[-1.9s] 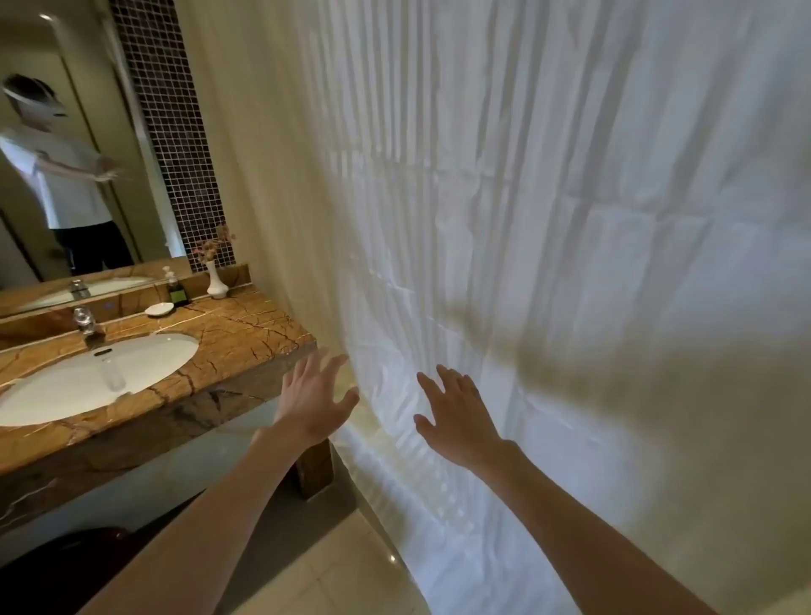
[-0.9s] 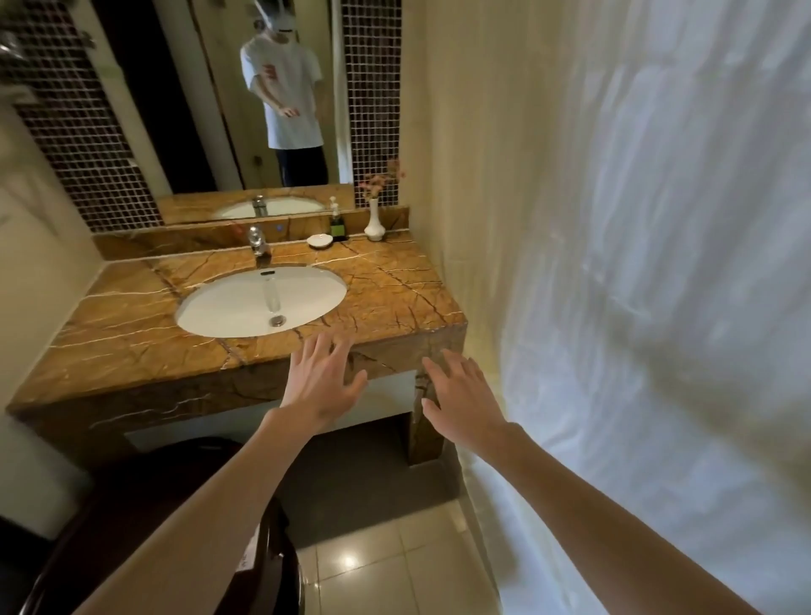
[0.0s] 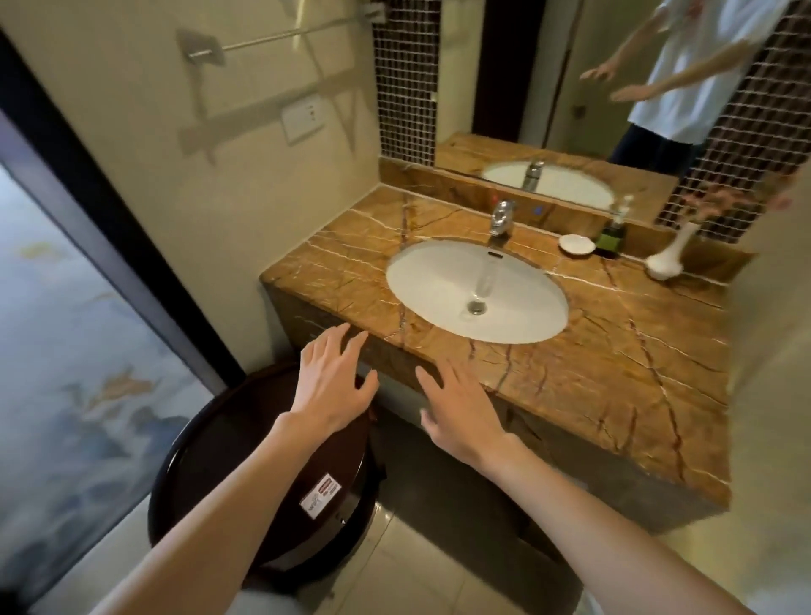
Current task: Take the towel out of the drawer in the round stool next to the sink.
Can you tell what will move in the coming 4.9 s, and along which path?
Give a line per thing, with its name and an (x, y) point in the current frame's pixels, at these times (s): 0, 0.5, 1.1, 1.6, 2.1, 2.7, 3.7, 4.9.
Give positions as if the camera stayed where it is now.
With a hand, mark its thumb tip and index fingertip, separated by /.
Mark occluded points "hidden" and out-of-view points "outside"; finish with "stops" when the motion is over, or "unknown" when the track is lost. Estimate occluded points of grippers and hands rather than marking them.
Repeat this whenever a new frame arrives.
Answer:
dark wooden drawer with metal knob: (329, 531) (329, 531) (329, 531) (329, 531) (329, 531) (329, 531) (345, 513) (368, 541)
left hand: (375, 370)/(362, 329) (286, 415)/(262, 380) (265, 456)/(231, 430) (283, 497)/(243, 482) (304, 513)/(278, 498) (321, 504)/(309, 493) (323, 511)/(312, 498) (339, 524)/(322, 509)
right hand: (419, 404)/(419, 361) (340, 420)/(328, 380) (324, 452)/(305, 417) (351, 488)/(325, 461) (368, 527)/(348, 513) (359, 532)/(343, 527) (363, 536)/(359, 541) (417, 589)/(406, 588)

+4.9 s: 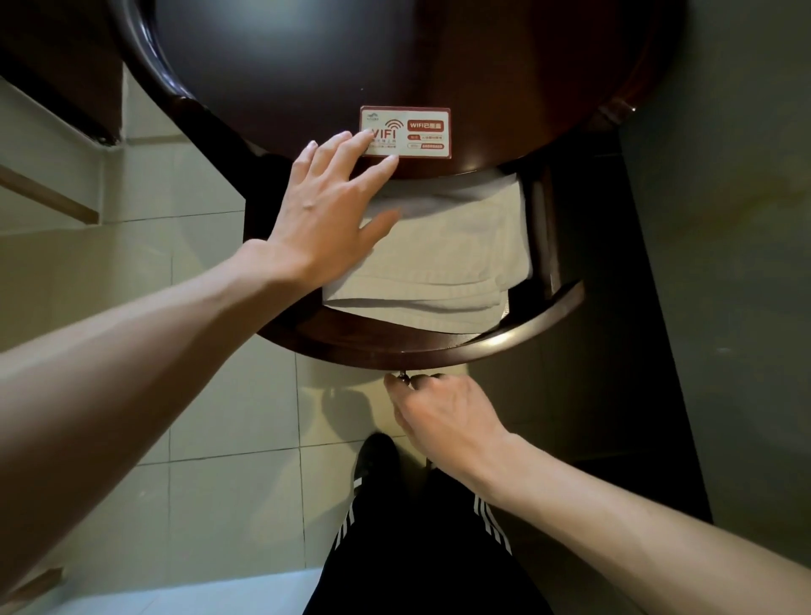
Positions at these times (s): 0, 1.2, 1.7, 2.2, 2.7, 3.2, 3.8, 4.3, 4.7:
white towel: (428, 251) (428, 251) (428, 251) (428, 251) (422, 245) (429, 252) (417, 225) (366, 176) outside
left hand: (393, 207)/(390, 154) (348, 277)/(344, 234) (309, 274)/(349, 239) (342, 273)/(394, 236) (385, 288)/(381, 265) (363, 313)/(396, 252) (352, 272)/(388, 215) (309, 147)/(364, 25) outside
right hand: (414, 417)/(402, 396) (400, 292)/(382, 245) (386, 308)/(387, 269) (395, 303)/(391, 269) (389, 300)/(399, 253) (420, 312)/(410, 278) (428, 256)/(415, 231) (400, 121)/(380, 52) outside

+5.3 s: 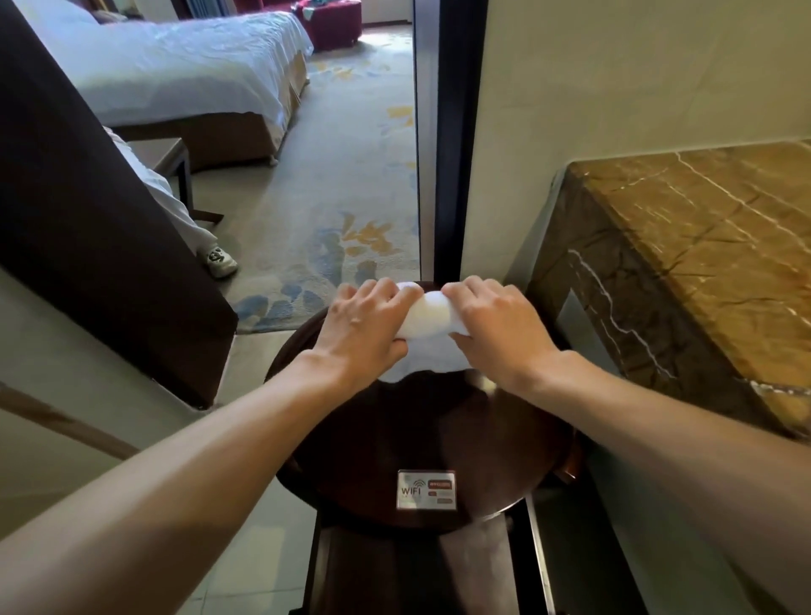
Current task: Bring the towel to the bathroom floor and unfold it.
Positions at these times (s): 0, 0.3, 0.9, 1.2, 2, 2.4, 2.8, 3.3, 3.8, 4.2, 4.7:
white towel: (426, 336) (434, 394) (431, 430) stops
dark wooden drawer with metal knob: (424, 577) (424, 577) (424, 577) (424, 577) (424, 577) (424, 577) (428, 608) (430, 592) (426, 568) (432, 563) (431, 563)
left hand: (402, 337)/(416, 289) (417, 433)/(429, 394) (441, 478)/(445, 431) (440, 482)/(445, 436) (447, 513)/(449, 461) (448, 516)/(451, 461) (449, 517)/(451, 462) (447, 514)/(451, 462) (432, 526)/(453, 461) (431, 530)/(447, 457) (424, 528)/(440, 460)
right hand: (457, 331)/(445, 294) (471, 425)/(459, 400) (442, 512)/(450, 452) (443, 515)/(450, 456) outside/(454, 556) outside outside outside/(460, 554) (450, 554)/(459, 486) (455, 519)/(450, 466) (462, 514)/(453, 466)

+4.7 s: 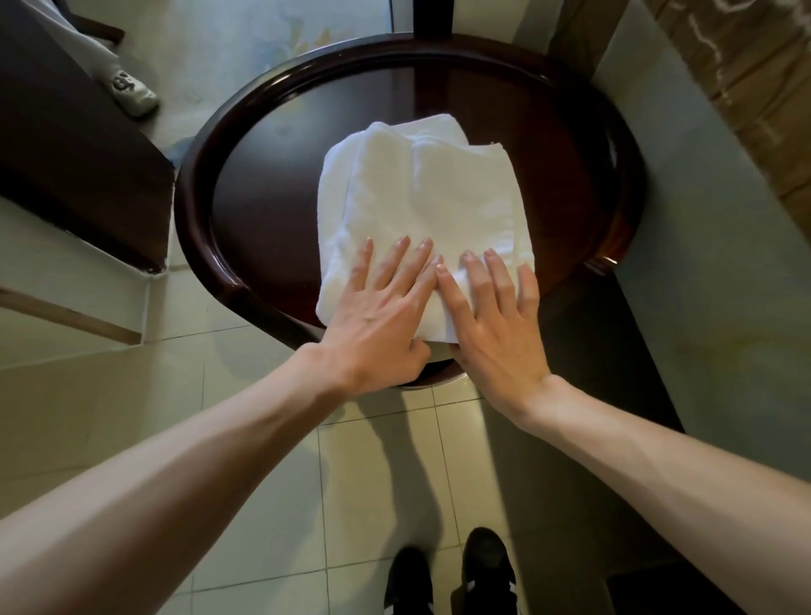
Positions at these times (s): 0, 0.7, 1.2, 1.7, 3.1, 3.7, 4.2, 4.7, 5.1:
white towel: (424, 228) (421, 233) (409, 247) (320, 259) hidden hidden hidden hidden hidden
left hand: (417, 336)/(435, 250) (385, 336)/(413, 265) (375, 328)/(407, 250) unknown
right hand: (465, 323)/(453, 260) (475, 313)/(455, 288) (477, 315)/(458, 276) unknown

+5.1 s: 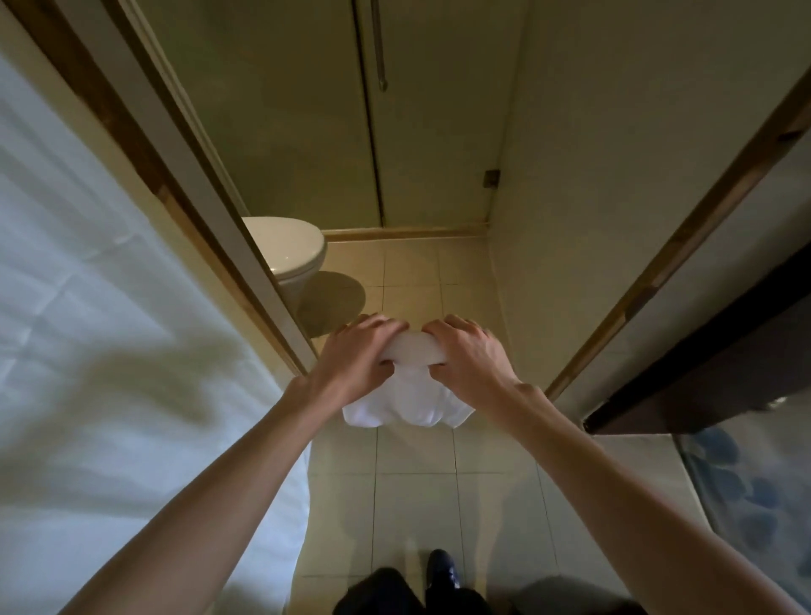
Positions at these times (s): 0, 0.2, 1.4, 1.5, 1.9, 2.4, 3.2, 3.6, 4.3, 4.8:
white towel: (409, 382) (404, 345) (414, 187) (412, 181) (400, 155) (393, 128) (401, 109) (399, 115) (398, 169) (401, 218)
left hand: (387, 357)/(406, 324) (383, 324)/(399, 293) (398, 174)/(407, 157) (397, 168)/(405, 151) (387, 143)/(395, 128) (380, 120)/(389, 108) (388, 103)/(395, 95) (386, 112)/(393, 105) (389, 170)/(394, 161) (395, 215)/(397, 207)
right hand: (435, 366)/(424, 334) (427, 327)/(415, 299) (429, 172)/(423, 161) (426, 164)/(421, 153) (413, 140)/(407, 130) (404, 115)/(399, 106) (410, 100)/(404, 94) (406, 108)/(401, 103) (405, 165)/(400, 160) (407, 212)/(403, 205)

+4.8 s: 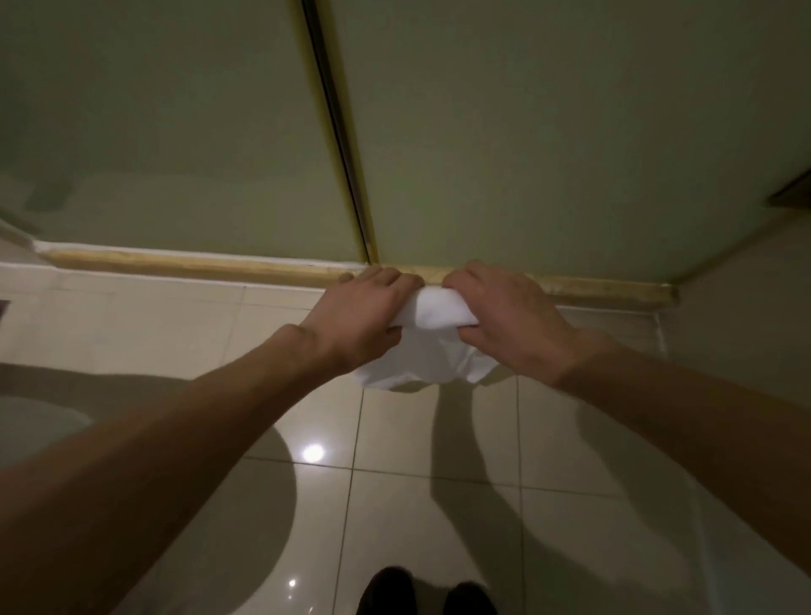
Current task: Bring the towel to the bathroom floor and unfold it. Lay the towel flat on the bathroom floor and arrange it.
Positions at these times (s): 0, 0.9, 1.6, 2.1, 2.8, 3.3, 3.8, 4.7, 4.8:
white towel: (428, 339) (430, 366) (429, 399) (429, 396) (434, 405) (461, 401) (473, 390) (438, 378) (438, 377)
left hand: (400, 325)/(416, 282) (415, 391)/(423, 350) (432, 444)/(430, 392) (423, 423)/(416, 381) (458, 417)/(466, 410) (464, 423)/(468, 389) (463, 392)/(452, 360) (453, 392)/(449, 352) (453, 392)/(448, 352)
right hand: (456, 321)/(443, 284) (457, 383)/(447, 358) (437, 455)/(436, 406) (426, 438)/(426, 396) (459, 371)/(477, 351) (527, 374)/(531, 347) (588, 386)/(599, 364) (495, 389)/(495, 358) (489, 386)/(491, 356)

